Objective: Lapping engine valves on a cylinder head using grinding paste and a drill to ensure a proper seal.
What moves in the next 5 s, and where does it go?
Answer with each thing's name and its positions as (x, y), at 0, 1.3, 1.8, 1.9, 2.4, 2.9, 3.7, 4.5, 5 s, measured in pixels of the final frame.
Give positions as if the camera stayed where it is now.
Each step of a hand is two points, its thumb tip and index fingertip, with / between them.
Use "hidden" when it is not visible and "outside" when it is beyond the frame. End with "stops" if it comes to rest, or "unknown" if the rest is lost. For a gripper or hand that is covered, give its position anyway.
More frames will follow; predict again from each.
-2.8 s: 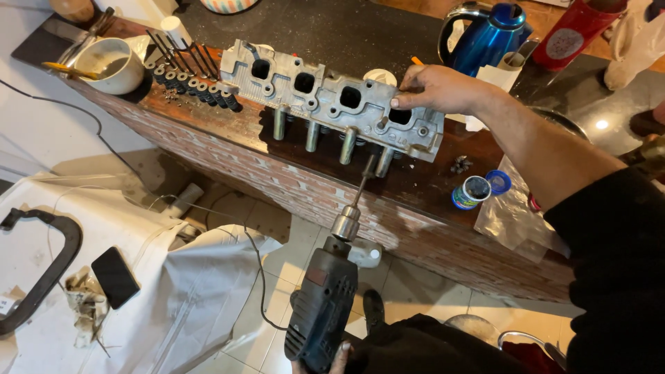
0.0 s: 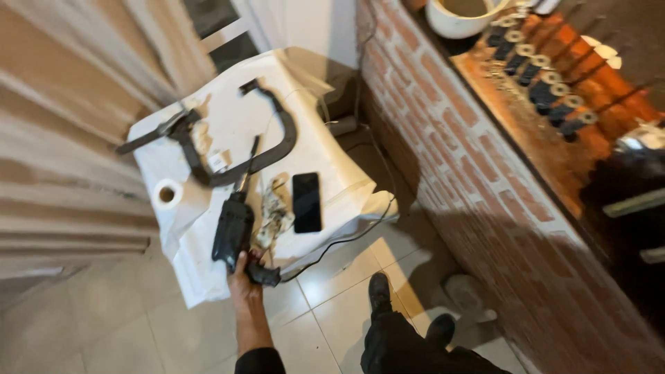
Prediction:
dark corded electric drill: (235, 220) (283, 44) stops
left hand: (243, 250)/(238, 249) outside outside/(664, 291) outside/(645, 283) (592, 338)/(579, 323) (524, 325)/(509, 315) (529, 341)/(519, 329) (511, 230)/(499, 215) (381, 34)/(358, 13)

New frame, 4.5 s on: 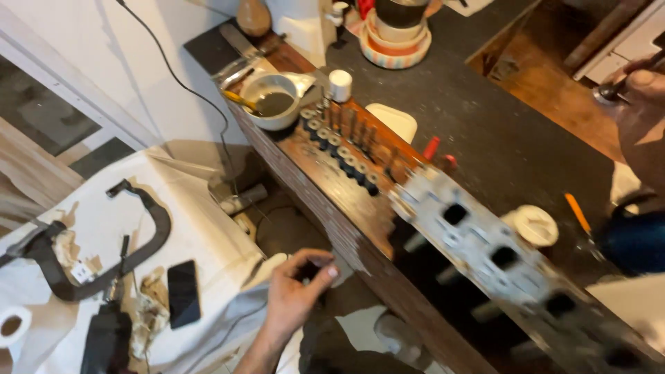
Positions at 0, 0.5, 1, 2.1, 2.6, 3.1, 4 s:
yellow-handled paintbrush: (241, 101) (241, 101) (212, 85) (235, 92) (222, 74) (229, 74) (228, 76)
dark steel engine valve: (621, 87) (334, 44) (284, 85) (286, 99) (287, 99) (287, 104) (291, 95)
left hand: (337, 275)/(333, 262) (228, 119)/(206, 104) (216, 91)/(218, 90) (240, 97)/(240, 95) (222, 79)/(223, 80) (228, 73)/(232, 79) (229, 82)/(230, 83)
right hand: (640, 82)/(643, 57) (325, 66)/(329, 53) (275, 98)/(278, 93) (285, 109)/(278, 106) (286, 110)/(280, 107) (288, 113)/(280, 110) (286, 108)/(286, 104)

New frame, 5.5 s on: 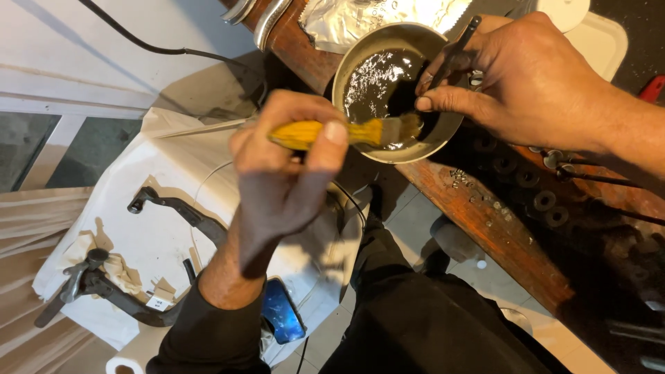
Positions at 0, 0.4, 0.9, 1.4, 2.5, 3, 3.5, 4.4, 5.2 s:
yellow-handled paintbrush: (348, 133) (343, 148) (331, 134) (337, 141) (330, 152) (326, 128) (326, 128) (326, 128) (289, 160)
dark steel engine valve: (445, 66) (441, 65) (441, 77) (437, 90) outside (651, 193) (622, 189) (612, 219) (612, 219)
dark steel engine valve: (639, 217) (639, 217) (639, 217) (639, 217) (639, 217) (639, 217) (639, 217) (639, 217) (471, 180)
left hand: (336, 126)/(336, 117) (329, 146)/(330, 135) (317, 140)/(314, 129) (324, 144)/(319, 134) (334, 156)/(308, 121) (270, 152)/(233, 118) (273, 186)/(232, 163) (270, 184)/(233, 161) (304, 162)/(287, 142)
right hand: (430, 104)/(441, 87) (429, 106)/(473, 107) (424, 118)/(445, 102) (422, 132)/(437, 113) outside (617, 206)/(607, 195) (626, 194)/(593, 176) outside unknown

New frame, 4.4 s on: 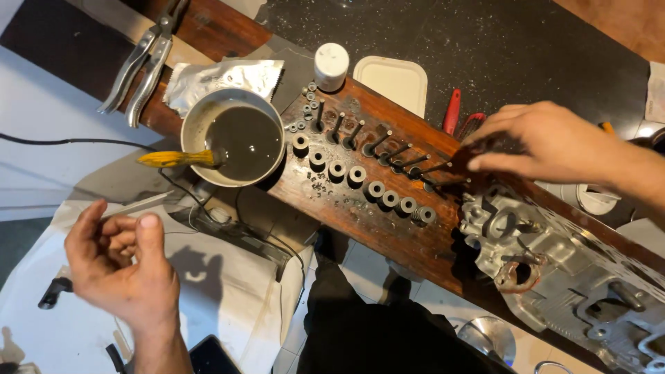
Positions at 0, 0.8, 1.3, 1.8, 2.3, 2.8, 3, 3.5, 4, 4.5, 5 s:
yellow-handled paintbrush: (181, 158) (163, 195) (159, 208) (154, 204) (129, 205) (158, 186) (191, 164) (146, 187) (148, 194) (182, 173) (156, 178)
dark steel engine valve: (447, 184) (310, 182) (207, 181) (226, 152) (220, 156) (219, 160) (223, 162) (226, 158) (225, 165) (228, 167) (232, 167)
left hand: (146, 220)/(101, 205) (178, 194)/(159, 179) (156, 205)/(151, 200) (137, 209)/(135, 195) (102, 212)/(110, 204) (155, 184)/(150, 176) (189, 168)/(183, 163) (129, 194)/(131, 185) (130, 197)/(134, 185) (177, 173)/(175, 165) (122, 165)/(128, 161)

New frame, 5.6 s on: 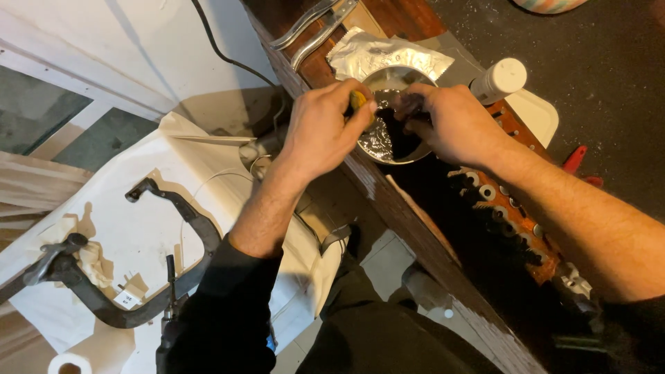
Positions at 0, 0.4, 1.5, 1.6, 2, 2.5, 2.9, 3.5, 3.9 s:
yellow-handled paintbrush: (359, 102) (364, 107) (356, 114) (358, 119) (361, 122) (352, 115) (349, 114) (339, 114) (341, 111)
dark steel engine valve: (403, 112) (407, 110) (405, 106) (406, 105) (409, 107) (402, 109) (416, 115) (628, 202) (562, 214)
left hand: (365, 105)/(365, 101) (352, 101)/(355, 97) (346, 105)/(344, 104) (347, 106)/(345, 105) (356, 110)/(351, 106) (348, 105)/(346, 101) (341, 106)/(337, 101) (329, 106)/(323, 101) (330, 101)/(324, 97)
right hand: (410, 126)/(403, 108) (416, 126)/(406, 109) (411, 99)/(413, 111) (415, 96)/(417, 110) (418, 90)/(422, 105) (409, 113)/(411, 112) (421, 110)/(413, 110) (661, 210)/(626, 201) (570, 227)/(558, 216)

